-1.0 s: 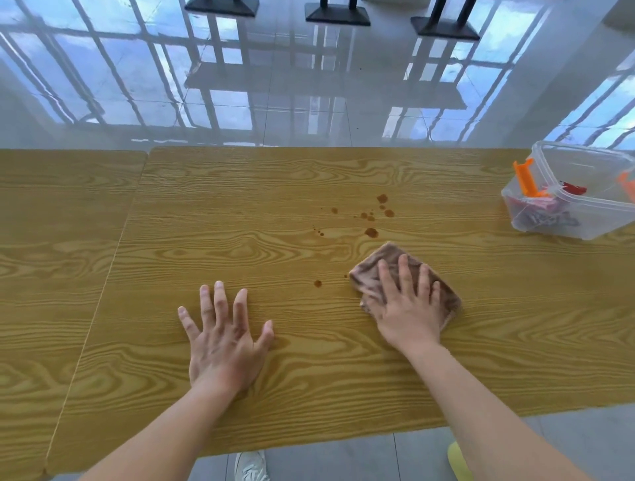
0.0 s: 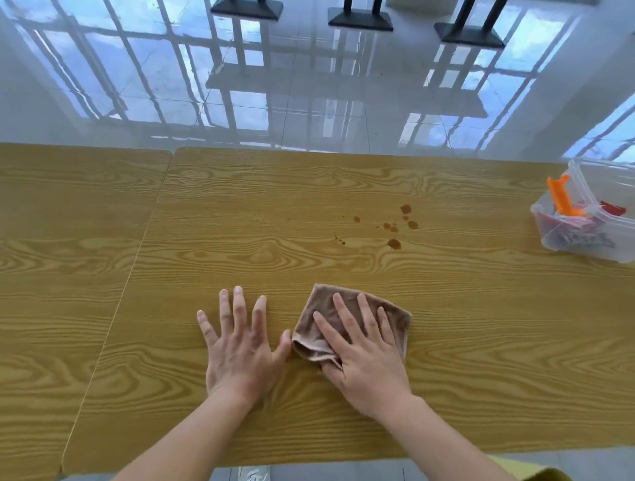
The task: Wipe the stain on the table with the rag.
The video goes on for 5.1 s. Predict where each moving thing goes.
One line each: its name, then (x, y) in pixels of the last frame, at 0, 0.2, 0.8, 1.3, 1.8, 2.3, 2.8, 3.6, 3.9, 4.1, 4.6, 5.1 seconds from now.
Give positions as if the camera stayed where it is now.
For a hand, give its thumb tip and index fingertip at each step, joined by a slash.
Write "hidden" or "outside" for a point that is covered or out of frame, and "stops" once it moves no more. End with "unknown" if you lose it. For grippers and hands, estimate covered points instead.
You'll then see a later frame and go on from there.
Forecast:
brown folded rag: (353, 325) (385, 299) (343, 252) (438, 273) (460, 264) (445, 236) (464, 230) (456, 234) (401, 256) (447, 230) (403, 215) (362, 204)
left hand: (286, 331)/(261, 299) (286, 331)/(261, 299) (273, 332)/(262, 302) (308, 278)/(292, 251) (310, 278)/(292, 253) (310, 280)/(292, 254) stops
right hand: (319, 362)/(320, 313) (350, 317)/(360, 277) (305, 253)/(323, 227) (401, 264)/(423, 243) (422, 260)/(439, 236) (413, 236)/(424, 213) (431, 228)/(441, 207) (431, 243)/(434, 218) (381, 279)/(371, 250) (421, 238)/(428, 212) (371, 216)/(380, 193) (328, 209)/(337, 187)

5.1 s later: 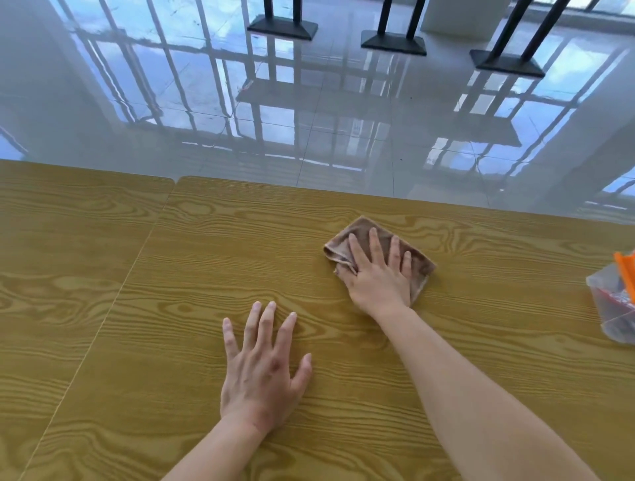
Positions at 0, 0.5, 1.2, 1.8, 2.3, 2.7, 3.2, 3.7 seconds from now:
brown folded rag: (378, 260) (363, 239) (379, 347) (545, 333) (351, 430) (256, 374) (244, 371) (202, 323)
left hand: (308, 358)/(291, 321) (194, 348)/(199, 311) (217, 362)/(213, 322) (300, 372)/(293, 326) (215, 403)/(220, 358) (183, 406)/(203, 358) (218, 407)/(205, 344) (171, 356)/(158, 301)
right hand: (338, 264)/(351, 236) (317, 239)/(340, 214) (331, 371)/(347, 326) (494, 315)/(515, 292) (294, 475)/(312, 405) (214, 419)/(209, 361) (249, 400)/(263, 341) (206, 345)/(219, 297)

